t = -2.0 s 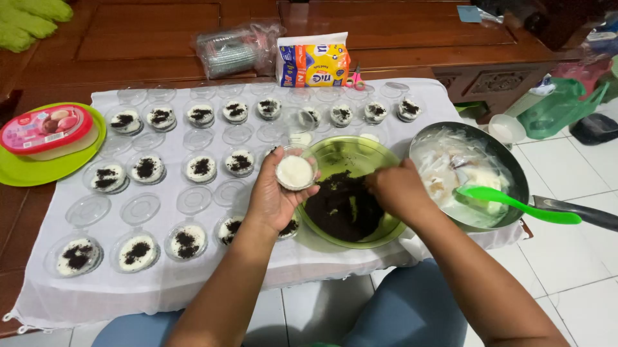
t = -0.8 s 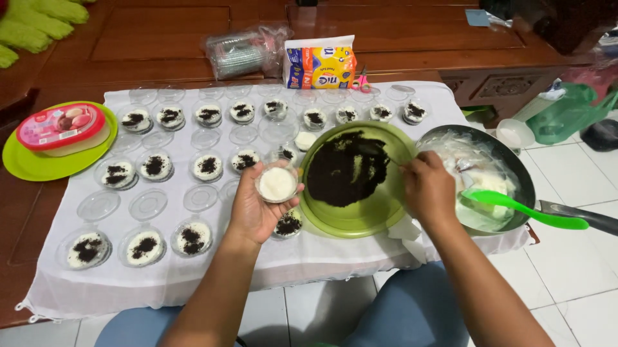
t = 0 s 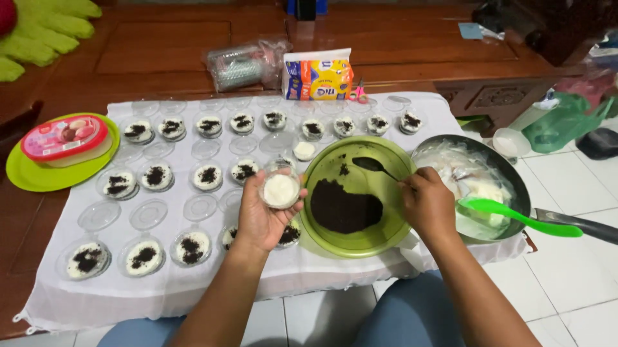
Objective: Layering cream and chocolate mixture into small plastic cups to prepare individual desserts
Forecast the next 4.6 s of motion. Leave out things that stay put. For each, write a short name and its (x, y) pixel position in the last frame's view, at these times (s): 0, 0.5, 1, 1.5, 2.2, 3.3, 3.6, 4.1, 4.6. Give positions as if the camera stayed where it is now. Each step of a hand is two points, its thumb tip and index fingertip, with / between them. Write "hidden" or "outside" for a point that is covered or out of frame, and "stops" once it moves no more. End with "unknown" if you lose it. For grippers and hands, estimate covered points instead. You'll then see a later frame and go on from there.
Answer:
small clear plastic dessert cup: (280, 190) (279, 187) (277, 188) (271, 184) (295, 184) (338, 194) (341, 195) (344, 197) (349, 198)
metal spoon: (381, 169) (376, 179) (387, 215) (368, 210) (381, 205) (364, 178) (364, 182) (373, 173) (377, 171)
left hand: (263, 173)/(290, 172) (262, 170)/(286, 171) (259, 171)/(281, 173) (252, 167)/(273, 168) (280, 165)/(298, 165) (323, 170)/(340, 179) (327, 170)/(345, 176) (331, 172)/(352, 181) (335, 178)/(352, 186)
right hand: (400, 186)/(404, 185) (400, 190)/(401, 189) (408, 203)/(406, 212) (389, 210)/(383, 209) (410, 211)/(405, 206) (402, 184)/(396, 183) (403, 184)/(397, 187) (411, 181)/(403, 179) (415, 179)/(405, 179)

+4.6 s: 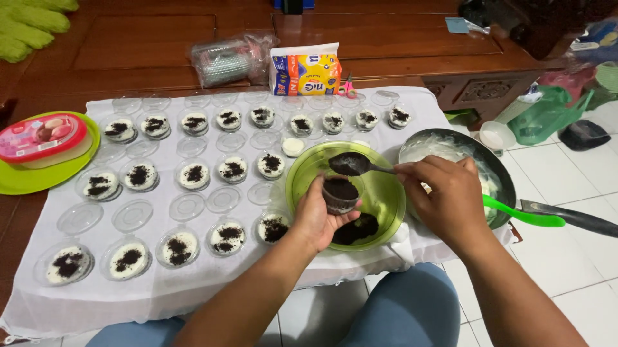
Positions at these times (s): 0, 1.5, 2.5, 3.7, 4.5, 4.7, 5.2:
small clear plastic dessert cup: (340, 194) (335, 196) (338, 198) (321, 193) stops
metal spoon: (367, 167) (359, 171) (361, 201) (355, 215) stops
left hand: (326, 174)/(343, 182) (320, 175)/(342, 181) (318, 177)/(341, 178) (302, 172)/(327, 173) stops
right hand: (405, 174)/(395, 174) (403, 175)/(403, 178) (393, 200)/(399, 201) (378, 215)/(368, 213) (470, 186)/(460, 194) (528, 227)/(514, 219) (533, 216)/(516, 223)

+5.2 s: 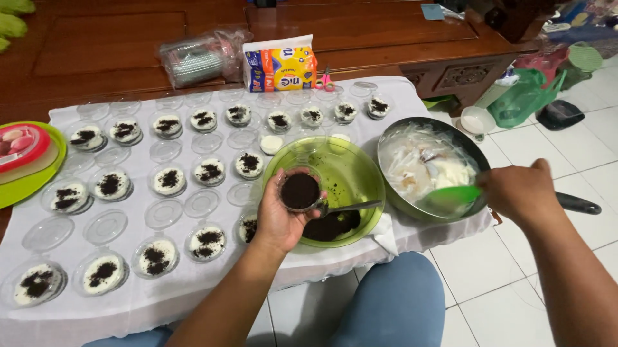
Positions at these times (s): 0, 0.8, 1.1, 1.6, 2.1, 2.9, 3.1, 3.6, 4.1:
bright green plastic spatula: (473, 193) (475, 191) (481, 169) (496, 176) (469, 199) (428, 162) (443, 158) (462, 157) (462, 161)
right hand: (511, 199)/(495, 207) (485, 184)/(483, 194) (498, 166)/(493, 181) (517, 168)/(508, 179) (471, 189)/(470, 201) (431, 164)/(426, 166) (446, 160)/(443, 159) (465, 161)/(463, 159) (468, 164)/(463, 165)

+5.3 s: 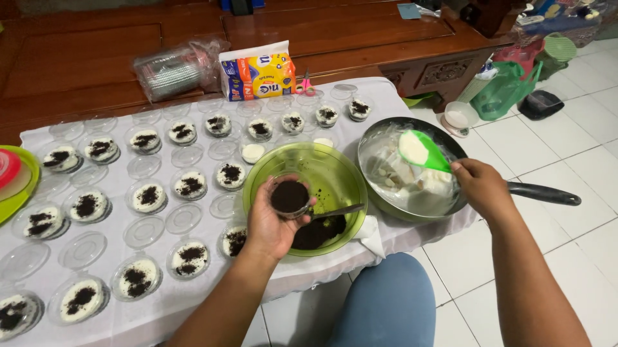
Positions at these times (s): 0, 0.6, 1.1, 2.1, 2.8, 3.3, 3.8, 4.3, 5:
small clear plastic dessert cup: (290, 198) (385, 161) (383, 164) (382, 168) (377, 168) (373, 164) (377, 168) (355, 167) (347, 172)
bright green plastic spatula: (441, 163) (463, 133) (450, 141) (445, 139) (445, 141) (449, 141) (453, 140) (462, 175) (451, 187)
left hand: (268, 179)/(297, 178) (371, 142)/(390, 146) (371, 141)/(390, 146) (368, 145)/(383, 150) (361, 146)/(381, 155) (357, 144)/(374, 138) (361, 148)/(376, 149) (337, 149)/(355, 151) (333, 157)/(353, 159)
right hand: (455, 165)/(450, 168) (476, 137)/(468, 137) (463, 144)/(458, 144) (459, 141)/(455, 139) (461, 144)/(456, 143) (462, 147)/(455, 141) (466, 147)/(461, 140) (476, 173)/(479, 189) (462, 183)/(470, 196)

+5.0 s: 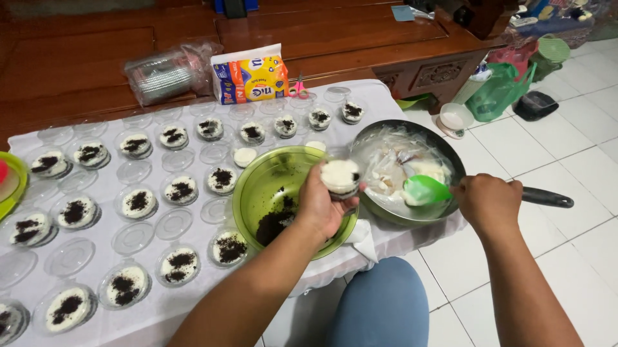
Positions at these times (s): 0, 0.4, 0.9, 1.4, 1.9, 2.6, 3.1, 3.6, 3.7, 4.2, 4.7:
small clear plastic dessert cup: (340, 178) (336, 180) (271, 177) (257, 181) (290, 188) (288, 186) (288, 185) (289, 186) (288, 185) (288, 185) (277, 183)
metal spoon: (293, 223) (293, 223) (306, 219) (310, 204) (299, 168) (291, 174) (296, 170) (298, 166) (301, 160) (303, 161) (324, 151)
left hand: (325, 163)/(346, 165) (314, 163)/(335, 164) (253, 165)/(272, 163) (238, 170)/(258, 168) (271, 173)/(290, 174) (268, 170)/(288, 172) (268, 169)/(288, 170) (270, 169)/(290, 171) (269, 170)/(289, 172) (270, 171)/(289, 172) (255, 168)/(273, 168)
right hand: (457, 188)/(465, 201) (434, 176)/(438, 177) (328, 217)/(330, 219) (333, 201)/(331, 198) (337, 168)/(333, 165) (337, 172)/(333, 175) (341, 169)/(335, 169) (344, 171)/(336, 173) (347, 169)/(338, 169) (348, 170)/(338, 173) (355, 169)/(355, 158)

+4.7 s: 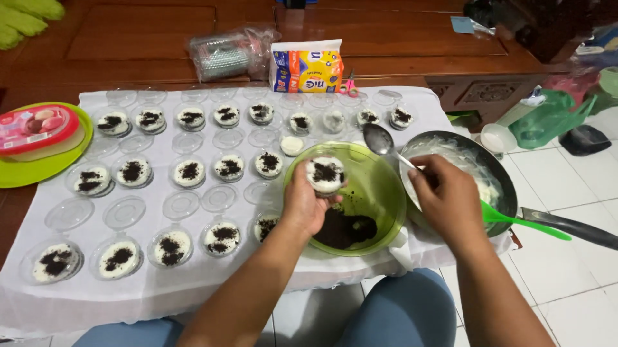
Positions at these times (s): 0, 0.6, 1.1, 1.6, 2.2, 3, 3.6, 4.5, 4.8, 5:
small clear plastic dessert cup: (325, 175) (315, 178) (287, 179) (187, 179) (159, 192) stops
small clear plastic dessert cup: (292, 146) (292, 146) (292, 146) (292, 146) (292, 146) (292, 146) (306, 145) (295, 142) (287, 177) (277, 184)
metal spoon: (392, 151) (342, 219) (321, 220) (321, 220) (321, 220) (321, 220) (321, 220) (321, 220) (321, 220) (343, 216)
left hand: (307, 158)/(324, 160) (301, 161)/(318, 164) (271, 161)/(288, 163) (142, 170)/(175, 161) (46, 208)/(85, 180) (61, 204)/(98, 181) (77, 200)/(112, 182) (254, 140)/(257, 130) (270, 151)/(288, 154) (257, 157)/(281, 162)
right hand: (411, 174)/(411, 164) (368, 194)/(367, 187) (281, 204)/(287, 154) (184, 196)/(193, 156) (157, 205)/(162, 179) (172, 188)/(184, 163) (314, 141)/(320, 137) (320, 134)/(325, 119) (341, 158)/(343, 152) (368, 208)/(365, 207)

